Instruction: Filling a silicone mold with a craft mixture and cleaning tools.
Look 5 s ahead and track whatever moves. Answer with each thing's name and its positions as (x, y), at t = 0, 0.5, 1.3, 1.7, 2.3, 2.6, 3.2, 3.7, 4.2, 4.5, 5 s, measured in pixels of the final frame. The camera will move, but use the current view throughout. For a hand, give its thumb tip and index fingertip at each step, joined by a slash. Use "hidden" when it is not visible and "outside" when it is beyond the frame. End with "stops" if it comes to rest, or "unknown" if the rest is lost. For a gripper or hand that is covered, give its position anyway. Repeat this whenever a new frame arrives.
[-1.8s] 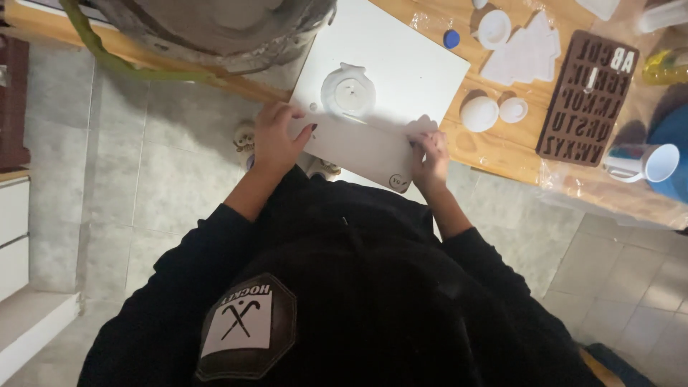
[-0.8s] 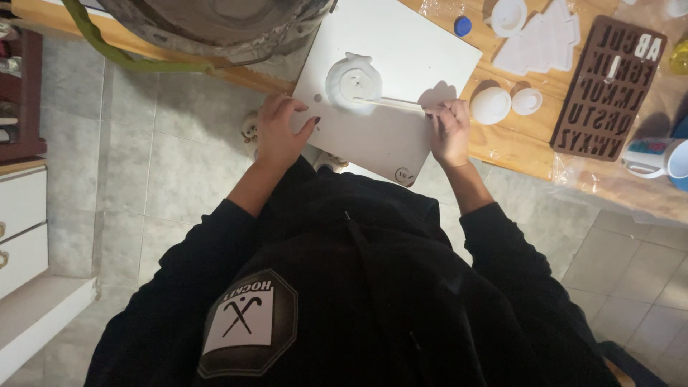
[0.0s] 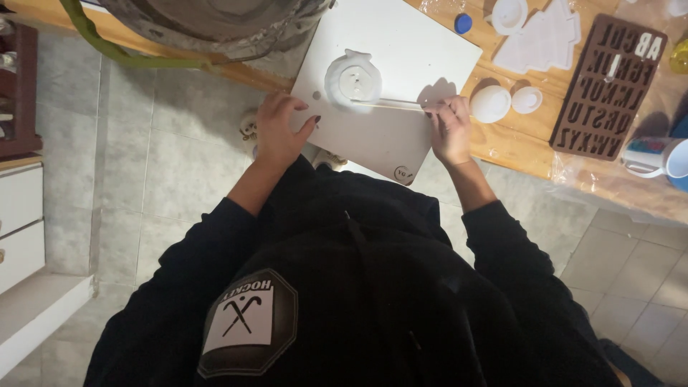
thin wooden stick: (398, 106) (398, 97) (399, 94) (403, 102) (402, 106) (403, 107) (395, 103) (398, 85) (393, 75) (392, 69) (403, 80)
shell-shaped silicone mold: (354, 80) (354, 80) (354, 80) (354, 80) (357, 81) (357, 81) (356, 80) (357, 81) (353, 84) (354, 82) (374, 92)
left hand: (314, 118)/(303, 109) (313, 120)/(301, 111) (324, 107)/(318, 99) (334, 75)/(329, 73) (343, 79)/(327, 64) (343, 80)/(327, 66) (342, 76)/(332, 67) (343, 76)/(336, 70) (343, 77)/(337, 71) (343, 74)/(339, 67) (375, 72)/(383, 58)
right hand: (430, 113)/(428, 110) (429, 105)/(426, 101) (433, 105)/(430, 103) (432, 117)/(430, 112) (429, 120)/(427, 116) (428, 121)/(424, 116) (414, 113)/(400, 105) (418, 90)/(404, 83) (417, 76)/(397, 73) (414, 67)/(400, 68) (420, 86)/(404, 83)

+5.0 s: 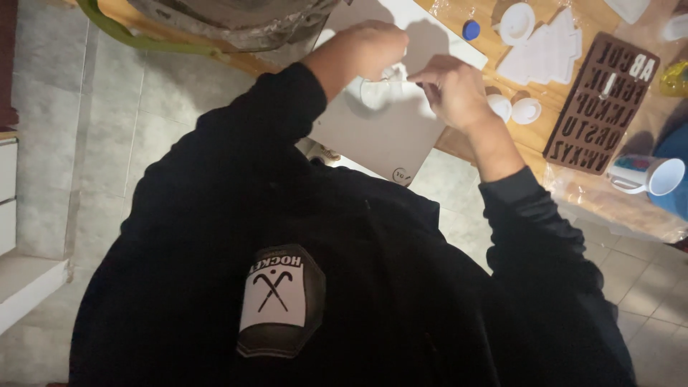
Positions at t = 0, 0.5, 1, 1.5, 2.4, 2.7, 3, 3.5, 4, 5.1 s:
thin wooden stick: (412, 78) (416, 92) (417, 96) (418, 95) (413, 85) (409, 84) (411, 82) (439, 113) (439, 114) (428, 125)
shell-shaped silicone mold: (381, 88) (380, 88) (380, 91) (381, 92) (382, 95) (383, 94) (382, 96) (401, 117) (401, 107) (396, 106)
left hand: (382, 69)/(391, 55) (366, 63)/(366, 54) (376, 54)/(381, 51) (379, 58)/(385, 52) (387, 54)/(388, 52) (388, 55)/(389, 53) (386, 63)/(389, 59) (442, 84)/(442, 83) (393, 90)/(394, 83) (390, 80)/(398, 75)
right hand: (428, 86)/(412, 82) (422, 100)/(412, 92) (423, 103)/(412, 95) (427, 102)/(414, 93) (427, 92)/(411, 89) (426, 85)/(412, 84) (425, 86)/(410, 85) (452, 122)/(442, 113) (450, 123)/(444, 115) (436, 134)/(429, 125)

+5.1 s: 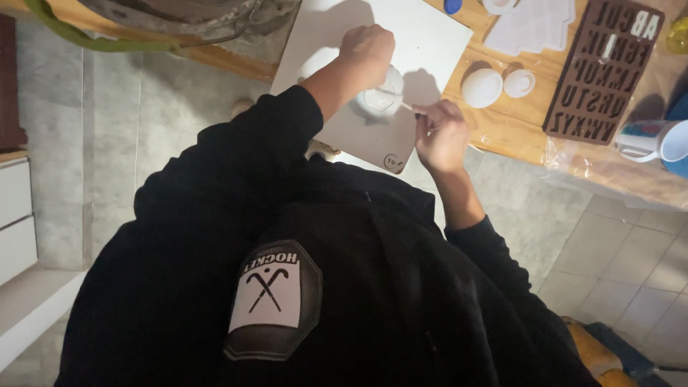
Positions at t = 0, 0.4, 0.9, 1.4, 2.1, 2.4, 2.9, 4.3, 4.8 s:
left hand: (372, 66)/(380, 60) (371, 67)/(377, 59) (368, 67)/(376, 60) (368, 66)/(374, 59) (369, 67)/(375, 60) (370, 67)/(376, 59) (371, 70)/(375, 60) (360, 76)/(363, 67) (360, 68)/(365, 60)

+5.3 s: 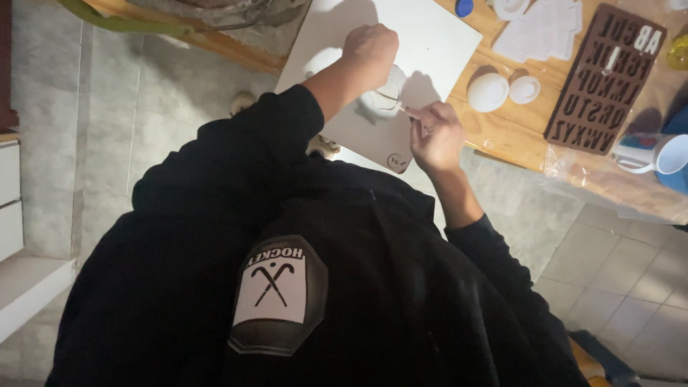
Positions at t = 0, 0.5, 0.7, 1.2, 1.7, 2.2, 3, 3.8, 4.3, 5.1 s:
thin wooden stick: (411, 112) (412, 104) (412, 104) (410, 98) (406, 106) (406, 106) (418, 117) (411, 119) (405, 117) (438, 125)
shell-shaped silicone mold: (382, 92) (381, 90) (381, 91) (379, 92) (376, 93) (374, 94) (379, 96) (369, 86) (367, 83) (388, 94)
left hand: (375, 65)/(383, 59) (376, 67)/(382, 60) (376, 69)/(382, 61) (377, 68)/(383, 62) (376, 66)/(383, 61) (376, 69)/(382, 63) (373, 72)/(376, 61) (351, 73)/(343, 72) (350, 73)/(346, 75) (421, 71)/(419, 72)
right hand: (419, 120)/(413, 111) (422, 115)/(411, 105) (422, 113)/(412, 106) (424, 108)/(414, 99) (425, 111)/(415, 106) (422, 114)/(411, 107) (434, 127)/(426, 120) (414, 127)/(408, 114) (405, 124)/(400, 113) (438, 130)/(431, 119)

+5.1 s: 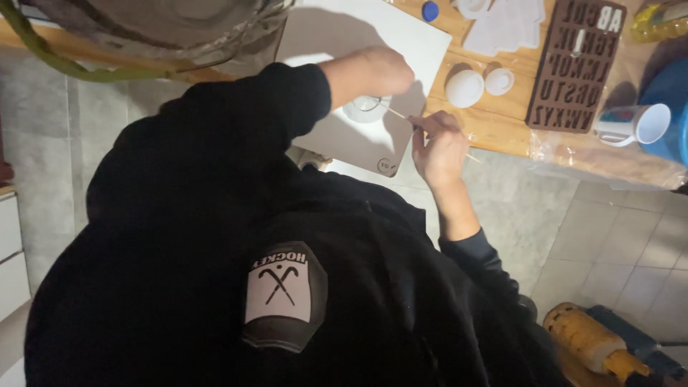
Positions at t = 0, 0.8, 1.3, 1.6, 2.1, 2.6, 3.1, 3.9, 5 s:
thin wooden stick: (419, 125) (424, 89) (398, 90) (387, 93) (395, 109) (385, 114) (378, 95) (372, 98) (359, 101)
shell-shaped silicone mold: (367, 103) (350, 94) (350, 94) (350, 94) (346, 89) (344, 89) (333, 105) (317, 91) (291, 62)
left hand: (397, 75)/(395, 76) (328, 105)/(327, 99) (320, 107)/(320, 96) (327, 98)/(323, 86) (337, 84)/(331, 84) (335, 82)/(331, 85) (334, 77)/(335, 69) (322, 80)/(320, 82) (317, 82)/(315, 83)
right hand: (420, 130)/(412, 120) (440, 89)/(431, 86) (408, 90)/(399, 87) (399, 96)/(390, 92) (406, 118)/(401, 111) (386, 117)/(379, 108) (395, 102)/(384, 94) (384, 110)/(373, 100) (363, 107)/(355, 96)

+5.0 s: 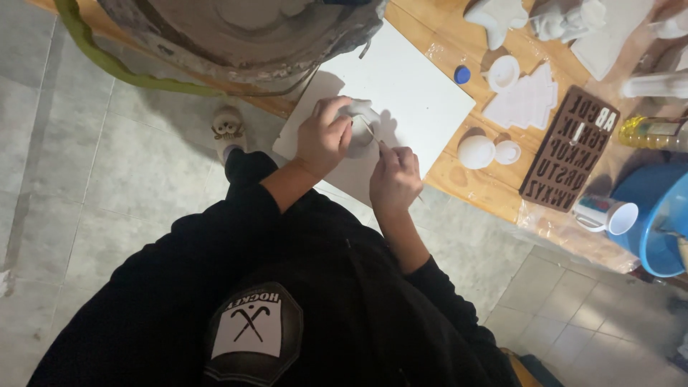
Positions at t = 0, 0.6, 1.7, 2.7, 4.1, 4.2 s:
shell-shaped silicone mold: (358, 128) (353, 128) (376, 126) (375, 126) (385, 139) (387, 139)
left hand: (349, 123)/(347, 123) (347, 125)/(347, 124) (355, 132)/(351, 130) (354, 128)/(350, 128) (348, 110)/(347, 108) (348, 110)/(347, 108)
right hand: (387, 156)/(382, 144) (389, 157)/(385, 148) (385, 176)/(385, 153) (398, 179)/(390, 158) stops

